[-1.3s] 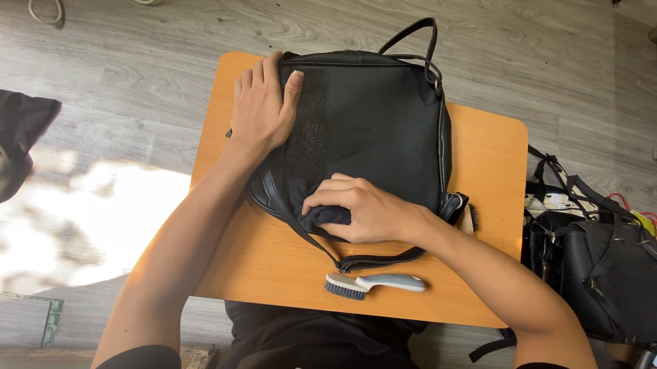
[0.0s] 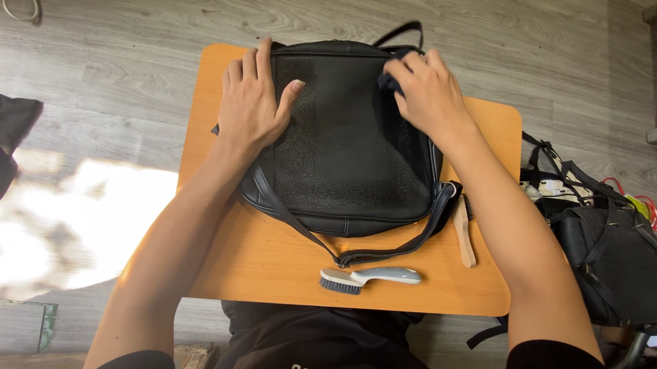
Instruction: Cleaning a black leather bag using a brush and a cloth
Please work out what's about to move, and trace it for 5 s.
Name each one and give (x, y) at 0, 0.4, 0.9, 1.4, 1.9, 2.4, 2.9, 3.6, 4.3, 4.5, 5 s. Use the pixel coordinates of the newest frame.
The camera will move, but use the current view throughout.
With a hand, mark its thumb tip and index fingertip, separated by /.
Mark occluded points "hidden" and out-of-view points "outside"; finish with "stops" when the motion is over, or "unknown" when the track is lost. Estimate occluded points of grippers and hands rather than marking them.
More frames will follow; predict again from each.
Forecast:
dark navy cloth: (393, 78) (321, 72) (376, 78) (314, 80) (315, 137) (354, 180) (386, 161) (360, 88) (330, 173) (333, 174) (384, 168)
right hand: (399, 93)/(392, 70) (323, 80)/(311, 61) (384, 84)/(370, 72) (312, 91)/(305, 72) (320, 143)/(303, 135) (360, 186)/(342, 176) (389, 164)/(375, 157) (364, 94)/(351, 81) (334, 178)/(324, 162) (337, 185)/(327, 163) (386, 171)/(375, 157)

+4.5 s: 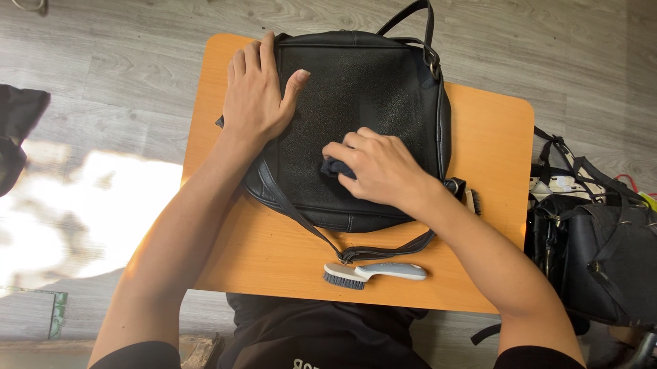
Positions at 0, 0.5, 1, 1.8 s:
dark navy cloth: (338, 167) (389, 161) (384, 95) (319, 84)
right hand: (341, 178)/(331, 155) (392, 165)/(380, 151) (386, 100)/(378, 83) (326, 90)/(314, 71)

